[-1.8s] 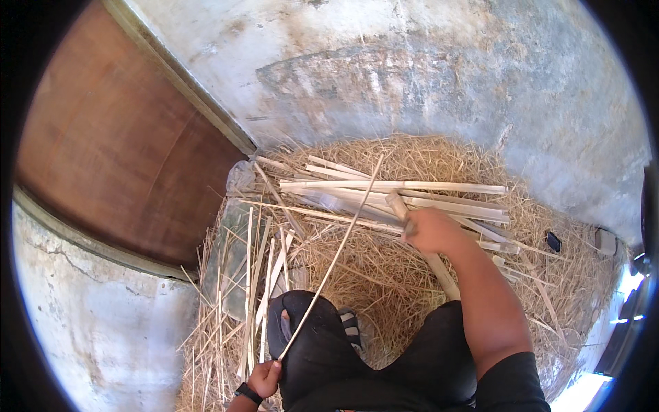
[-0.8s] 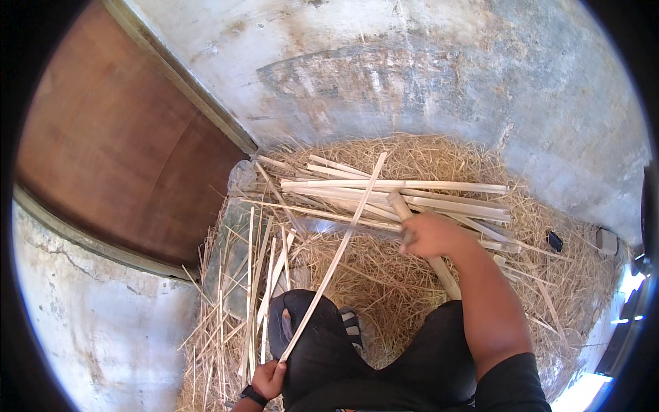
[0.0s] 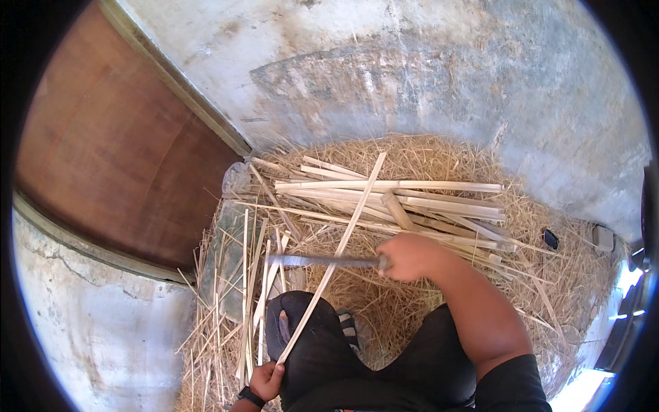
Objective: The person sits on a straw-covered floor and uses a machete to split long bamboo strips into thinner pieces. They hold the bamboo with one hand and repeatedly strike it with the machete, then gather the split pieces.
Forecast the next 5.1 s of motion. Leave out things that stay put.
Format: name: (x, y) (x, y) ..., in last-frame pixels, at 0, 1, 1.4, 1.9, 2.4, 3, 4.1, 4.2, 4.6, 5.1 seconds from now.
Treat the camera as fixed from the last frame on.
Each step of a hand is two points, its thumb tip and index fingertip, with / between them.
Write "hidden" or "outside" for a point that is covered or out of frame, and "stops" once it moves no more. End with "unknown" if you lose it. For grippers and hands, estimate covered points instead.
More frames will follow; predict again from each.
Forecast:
long steel machete: (338, 262) (340, 246) (367, 195) (372, 195) (378, 189) (346, 243) (341, 264) (345, 262) (344, 245) (346, 224)
right hand: (387, 272)/(390, 260) (390, 262)/(392, 248) (399, 239)/(404, 226) (404, 239)/(409, 226) (404, 236)/(410, 222) (394, 260)/(395, 243) (392, 266)/(392, 249) (395, 263)/(394, 246) (393, 261)/(392, 241) (388, 251)/(391, 237)

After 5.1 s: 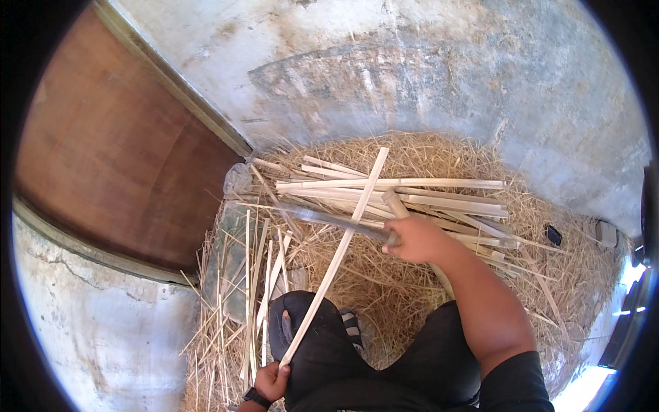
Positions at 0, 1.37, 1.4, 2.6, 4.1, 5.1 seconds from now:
long steel machete: (346, 224) (380, 184) (383, 180) (350, 215) (339, 270) (347, 241)
right hand: (389, 250)/(392, 236) (404, 230)/(408, 217) (403, 231)/(407, 218) (395, 244)/(398, 232) (388, 277)/(391, 258) (395, 259)/(399, 246)

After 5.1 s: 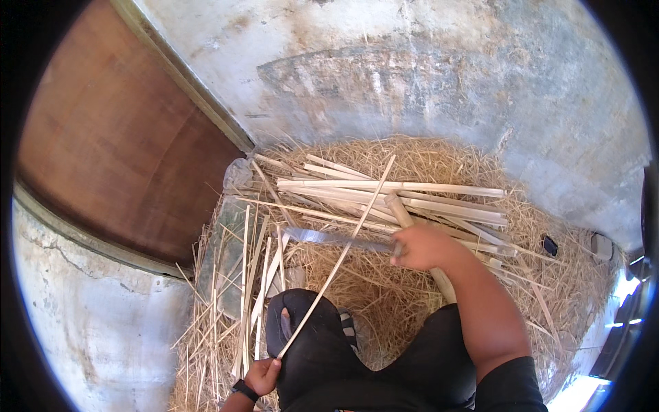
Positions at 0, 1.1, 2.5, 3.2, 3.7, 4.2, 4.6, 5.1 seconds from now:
long steel machete: (350, 241) (347, 270) (339, 270) (359, 226) (348, 253) (348, 258) (331, 283) (331, 282)
long pale bamboo strip: (342, 256) (343, 256) (344, 258) (342, 259) (333, 258) (327, 277) (332, 274) (343, 272)
left hand: (278, 361)/(276, 375) (279, 362)/(275, 376) (280, 362)/(278, 375) (283, 364)/(278, 374) (285, 366)/(277, 377) (277, 382)/(272, 374) (273, 378)/(275, 391) (271, 372)/(275, 388)
right hand: (397, 260)/(401, 249) (399, 275)/(402, 262) (390, 282)/(391, 262) (401, 257)/(405, 239) (397, 269)/(400, 252) (395, 269)/(394, 254) (382, 281)/(385, 269) (381, 277)/(381, 259)

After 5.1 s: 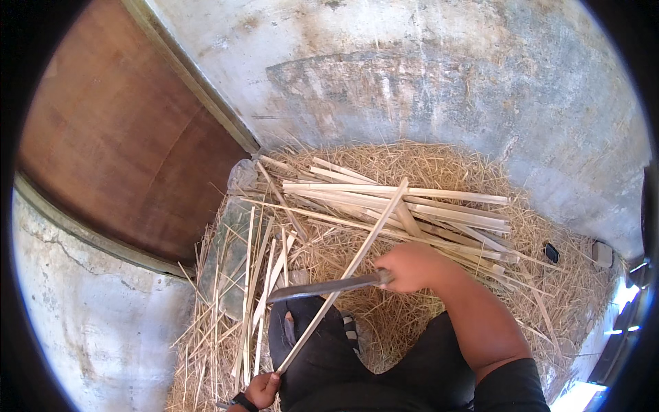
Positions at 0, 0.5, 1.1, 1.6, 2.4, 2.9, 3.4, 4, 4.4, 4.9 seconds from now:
long steel machete: (336, 285) (334, 291) (352, 258) (337, 286) (379, 203) (363, 210) (375, 197) (372, 198) (343, 250) (333, 288)
long pale bamboo strip: (347, 276) (345, 275) (345, 271) (345, 272) (341, 268) stops
right hand: (385, 281)/(385, 264) (387, 287)/(387, 270) (396, 273)/(397, 258) (387, 287)/(389, 269) (405, 243)/(411, 231) (396, 248)/(402, 237) (402, 242)/(408, 231) (399, 241)/(406, 230) (387, 263)/(388, 253) (386, 276)/(387, 265)

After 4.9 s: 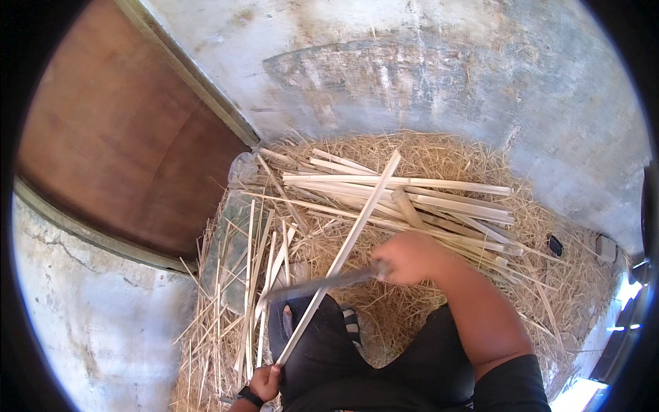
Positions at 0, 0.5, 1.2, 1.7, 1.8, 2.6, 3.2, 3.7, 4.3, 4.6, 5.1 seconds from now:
long steel machete: (334, 281) (330, 287) (351, 232) (329, 284) (366, 195) (336, 257) (327, 291) (331, 268) (329, 281) (374, 186) (376, 184)
right hand: (387, 268)/(388, 257) (385, 275)/(385, 265) (392, 251)/(397, 238) (376, 282)/(382, 266) (395, 239)/(404, 229) (381, 269)/(384, 254) (381, 281)/(380, 267) (383, 273)/(386, 257) (379, 280)/(383, 265) (401, 230)/(409, 218) (399, 231)/(407, 221)

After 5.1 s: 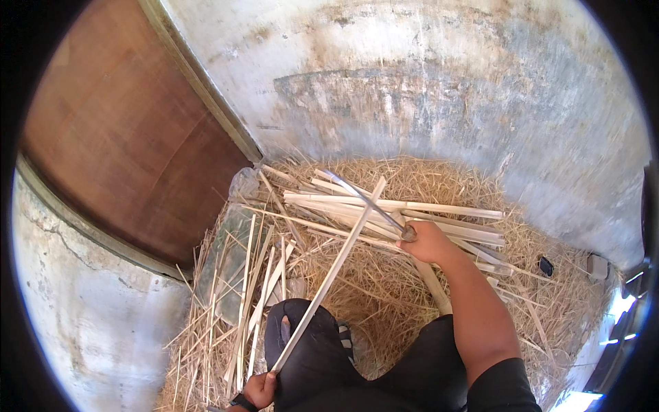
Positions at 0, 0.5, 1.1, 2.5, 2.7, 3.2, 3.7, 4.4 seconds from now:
long steel machete: (375, 206) (363, 219) (371, 210) (352, 246) (354, 233) (355, 231) (364, 217) (332, 278)
right hand: (395, 250)/(402, 241) (395, 259)/(400, 251) (394, 255)/(401, 244) (393, 269)/(397, 257) (390, 265)/(396, 253) (389, 263)/(395, 252) (392, 257)/(399, 248) (380, 286)/(383, 271)

